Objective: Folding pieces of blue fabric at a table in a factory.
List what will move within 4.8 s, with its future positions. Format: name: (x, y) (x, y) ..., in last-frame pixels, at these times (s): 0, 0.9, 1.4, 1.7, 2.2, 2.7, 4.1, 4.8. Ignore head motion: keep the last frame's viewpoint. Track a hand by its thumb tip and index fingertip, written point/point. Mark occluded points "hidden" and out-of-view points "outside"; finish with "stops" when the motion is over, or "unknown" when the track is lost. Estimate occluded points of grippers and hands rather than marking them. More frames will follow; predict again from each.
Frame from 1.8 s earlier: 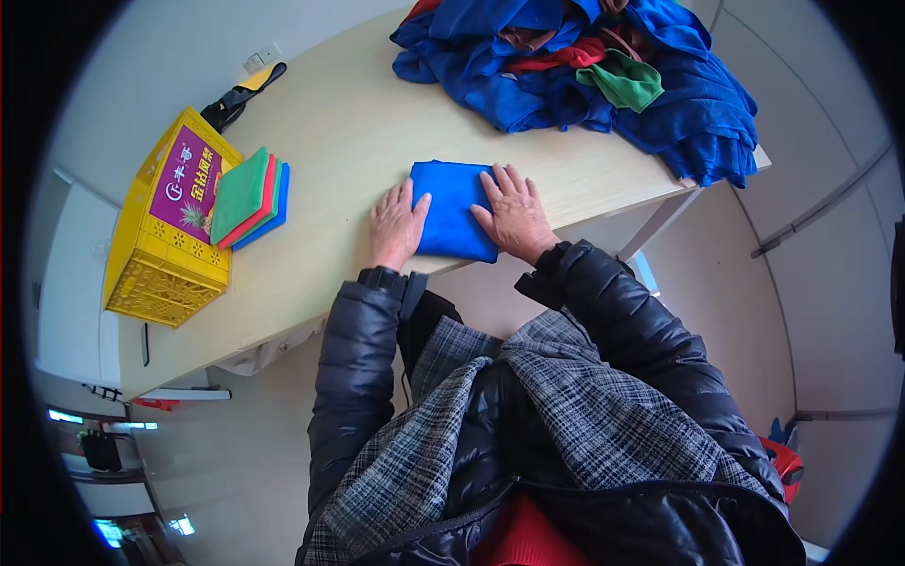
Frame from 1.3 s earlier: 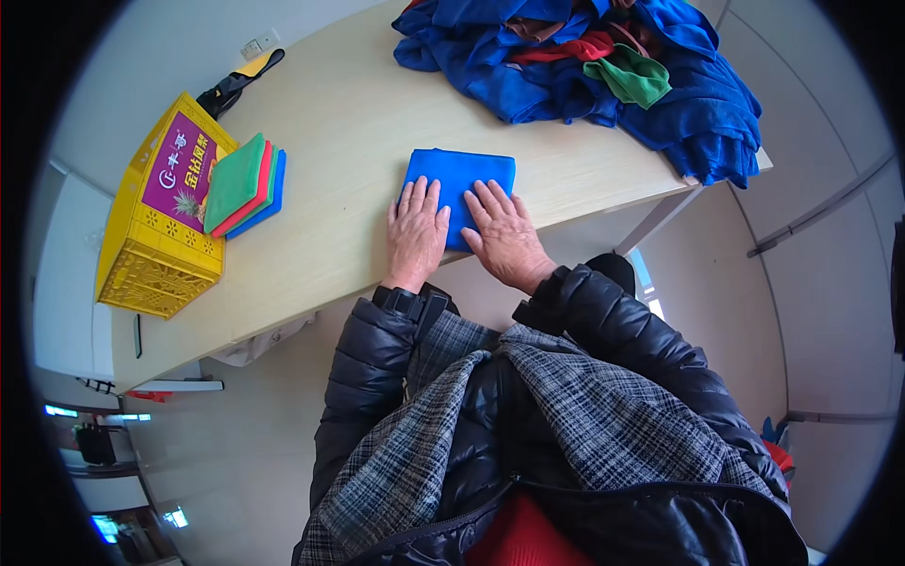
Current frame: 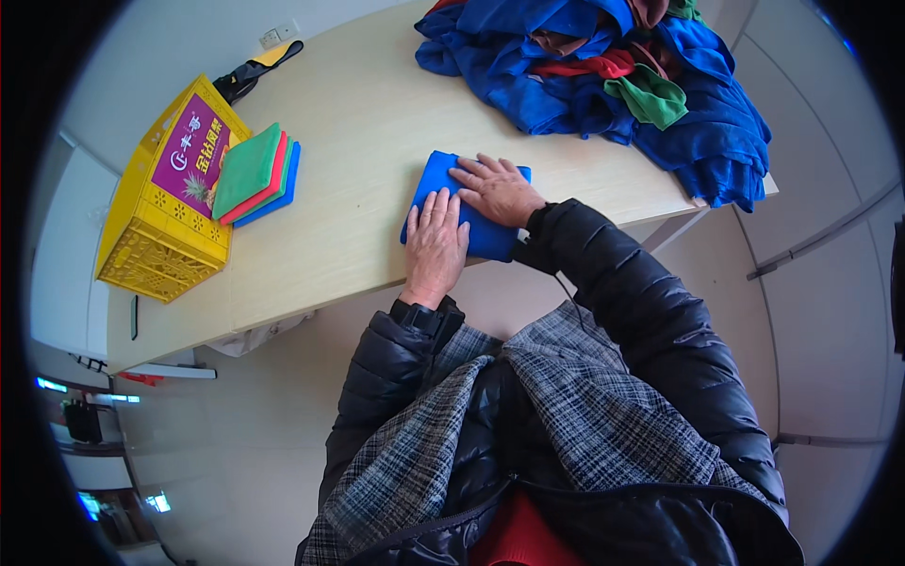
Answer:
folded blue cloth: (467, 207) (457, 208) (451, 210) (451, 209) (449, 210) (447, 212) (457, 201) (457, 202)
left hand: (466, 227)/(452, 198) (449, 224)/(433, 196) (451, 232)/(431, 199) unknown
right hand: (460, 199)/(451, 170) (440, 217)/(438, 181) (457, 190)/(463, 160) (457, 189)/(464, 155) (451, 199)/(455, 166) (451, 194)/(455, 161) (463, 249)/(462, 196) (492, 249)/(491, 203)

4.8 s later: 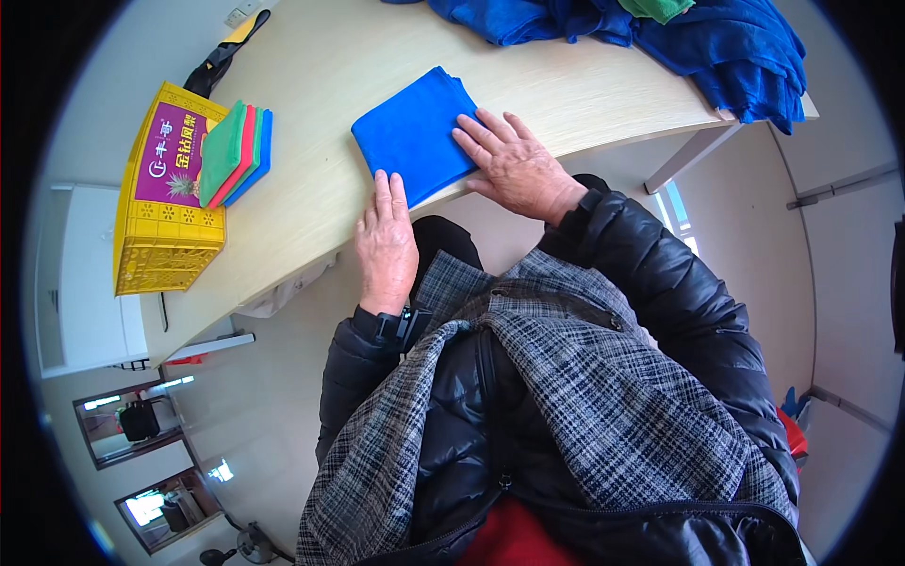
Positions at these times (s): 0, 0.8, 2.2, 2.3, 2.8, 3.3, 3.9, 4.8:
left hand: (393, 219)/(387, 180) (390, 223)/(383, 182) (423, 192)/(402, 167) (429, 198)/(412, 171) (423, 126)/(409, 98) (439, 128)/(424, 98) unknown
right hand: (467, 183)/(458, 131) (450, 197)/(447, 149) (433, 142)/(437, 109) (430, 142)/(435, 112) (422, 138)/(432, 96) (429, 134)/(439, 95) (429, 133)/(439, 94) (432, 163)/(426, 123)

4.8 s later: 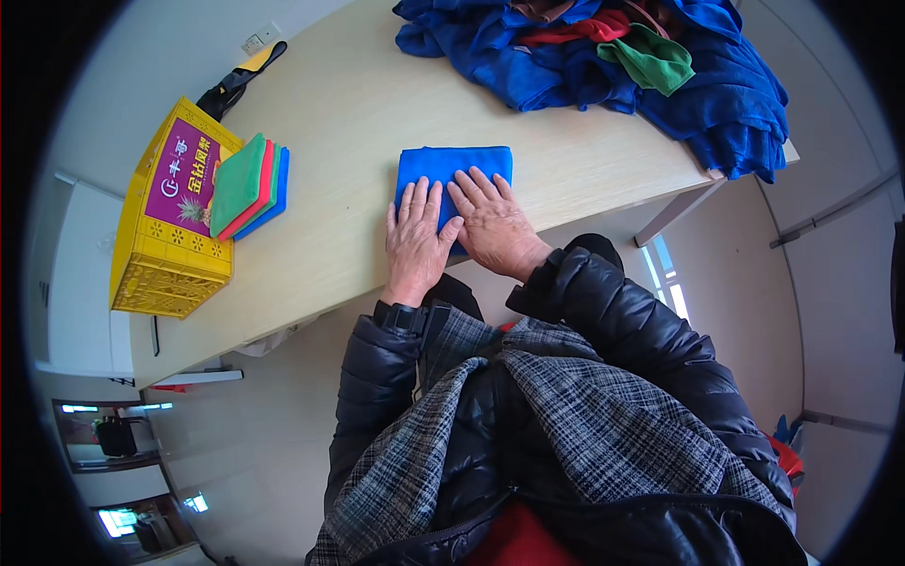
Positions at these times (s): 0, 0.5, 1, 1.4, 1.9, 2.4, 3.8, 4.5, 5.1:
folded blue cloth: (452, 200) (451, 202) (446, 200) (445, 211) (434, 213) (434, 212) (435, 209) (434, 209) (382, 289)
left hand: (461, 222)/(435, 184) (463, 244)/(427, 206) (447, 237)/(423, 198) (433, 218)/(414, 186) (438, 226)/(415, 194) (438, 230)/(416, 196) unknown
right hand: (457, 223)/(453, 184) (437, 218)/(429, 182) (462, 188)/(469, 156) (435, 203)/(438, 161) (434, 198)/(437, 160) (450, 201)/(458, 162) (441, 196)/(449, 159) (466, 198)/(473, 160) (415, 259)/(404, 220)

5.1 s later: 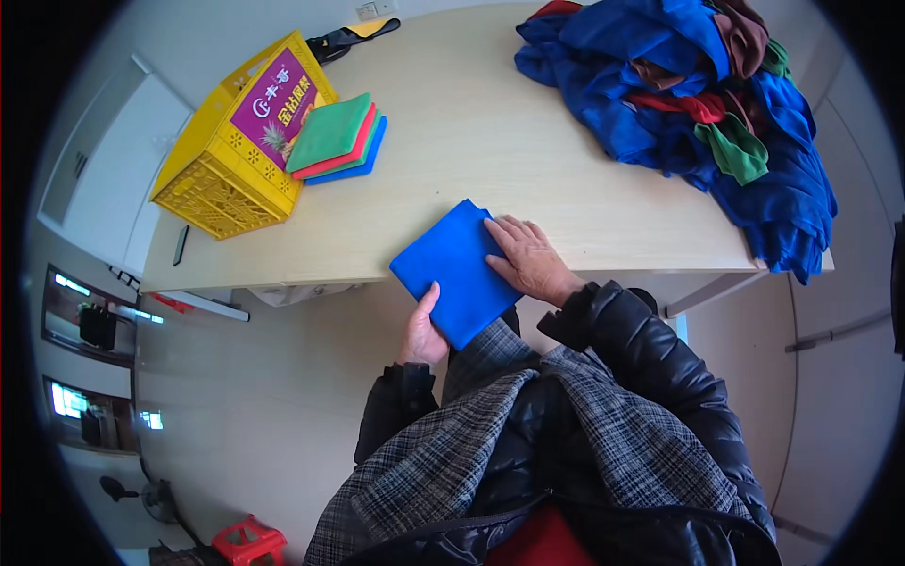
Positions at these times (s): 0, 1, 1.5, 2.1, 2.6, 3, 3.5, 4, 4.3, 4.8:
folded blue cloth: (458, 272) (323, 123) (339, 121) (323, 125) stops
left hand: (430, 281)/(451, 274) (298, 129)/(312, 130) (314, 124)/(330, 124) (423, 207)/(430, 210) (456, 230)/(455, 234) (459, 233)/(459, 235) (461, 233)/(460, 234) (464, 235)/(463, 236) (465, 234)/(464, 236) (457, 239)/(457, 241)

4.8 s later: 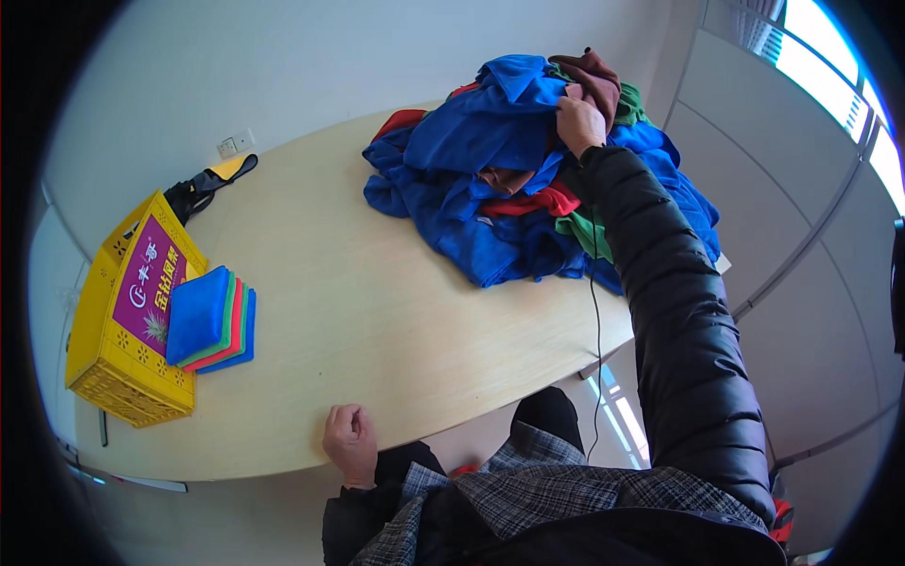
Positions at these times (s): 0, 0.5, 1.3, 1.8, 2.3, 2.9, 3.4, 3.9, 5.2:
blue microfiber towel: (557, 113) (497, 81) (369, 420) (408, 429) (376, 438) (333, 467) (375, 508) (415, 445) (398, 353)
left hand: (360, 412)/(360, 414) (362, 409)/(360, 410) (295, 402)/(284, 392) (356, 410)/(335, 390) (287, 430)/(275, 426) (215, 459)/(198, 451) (208, 464)/(189, 464) (227, 411)/(215, 411) (179, 327)/(190, 322)
right hand: (555, 109)/(557, 108) (494, 28)/(476, 13) (348, 382)/(345, 368) (359, 419)/(353, 405) (426, 408)/(411, 395) (485, 371)/(476, 371) (545, 439)/(546, 428) (580, 330)/(576, 318) (539, 195)/(538, 201)

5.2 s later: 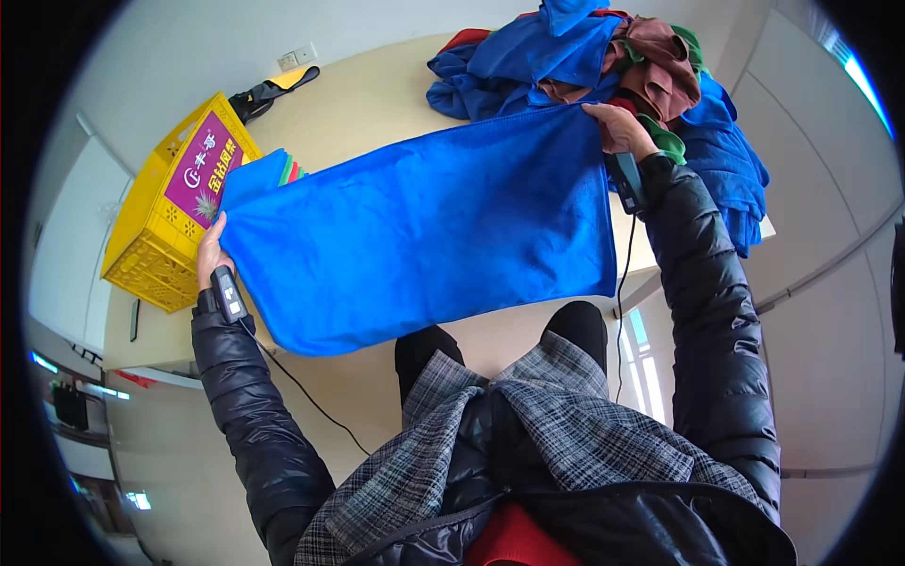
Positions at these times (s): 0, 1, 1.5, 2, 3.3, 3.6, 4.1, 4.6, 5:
blue microfiber towel: (431, 233) (438, 267) (438, 272) (427, 248) (455, 193) (443, 145) (406, 182) (435, 168) (419, 169)
left hand: (223, 210)/(234, 208) (430, 237)/(429, 237) (441, 255)/(438, 253) (444, 266)/(444, 257) (313, 86)/(308, 104) (263, 63)/(257, 83) (226, 96)/(230, 102) (268, 70)/(280, 65) (285, 137)/(295, 133)
right hand: (577, 107)/(576, 113) (444, 229)/(451, 234) (451, 249)/(462, 261) (446, 260)/(451, 274) (587, 169)/(584, 156) (600, 96)/(598, 89) (522, 121)/(515, 109) (577, 75)/(575, 65) (405, 248)/(405, 239)

